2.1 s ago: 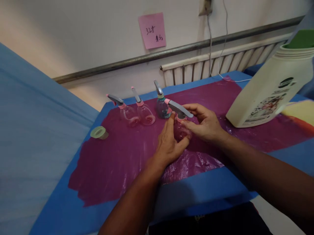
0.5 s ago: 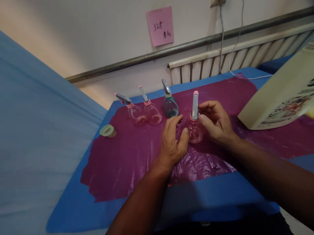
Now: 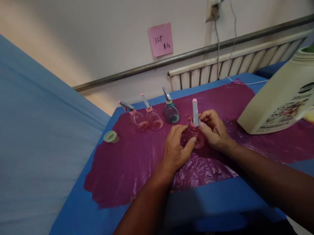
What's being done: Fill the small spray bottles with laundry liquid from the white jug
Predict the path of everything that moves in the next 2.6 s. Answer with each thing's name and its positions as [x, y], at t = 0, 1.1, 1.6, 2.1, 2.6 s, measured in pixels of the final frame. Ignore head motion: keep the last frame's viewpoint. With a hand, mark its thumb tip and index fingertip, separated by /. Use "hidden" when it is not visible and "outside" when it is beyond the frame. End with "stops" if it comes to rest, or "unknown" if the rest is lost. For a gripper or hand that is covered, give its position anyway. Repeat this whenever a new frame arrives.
left hand: [194, 138]/[190, 127] [161, 125]/[156, 122] [156, 126]/[148, 122] [150, 121]/[143, 122] unknown
right hand: [198, 124]/[200, 120] [189, 133]/[192, 117] [188, 131]/[189, 119] [189, 131]/[189, 121] [190, 128]/[191, 125]

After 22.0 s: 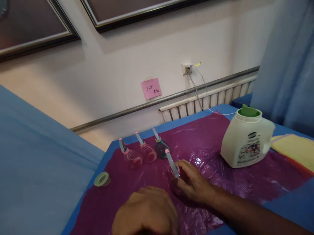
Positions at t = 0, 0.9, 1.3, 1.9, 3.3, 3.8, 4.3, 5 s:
right hand: [176, 178]/[173, 174] [179, 174]/[174, 170] [176, 180]/[172, 171] [175, 184]/[169, 166] stops

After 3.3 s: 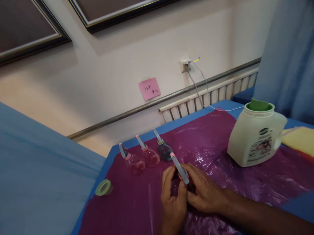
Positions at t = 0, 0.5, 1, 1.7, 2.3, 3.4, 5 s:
left hand: [182, 180]/[176, 168] [181, 180]/[177, 168] [184, 179]/[181, 170] [183, 180]/[184, 171] [184, 180]/[182, 172] [184, 179]/[183, 173] [188, 181]/[183, 166]
right hand: [183, 189]/[174, 170] [183, 190]/[174, 170] [184, 191]/[174, 169] [185, 190]/[174, 168] [185, 190]/[175, 175] [185, 188]/[181, 181] [183, 187]/[181, 177]

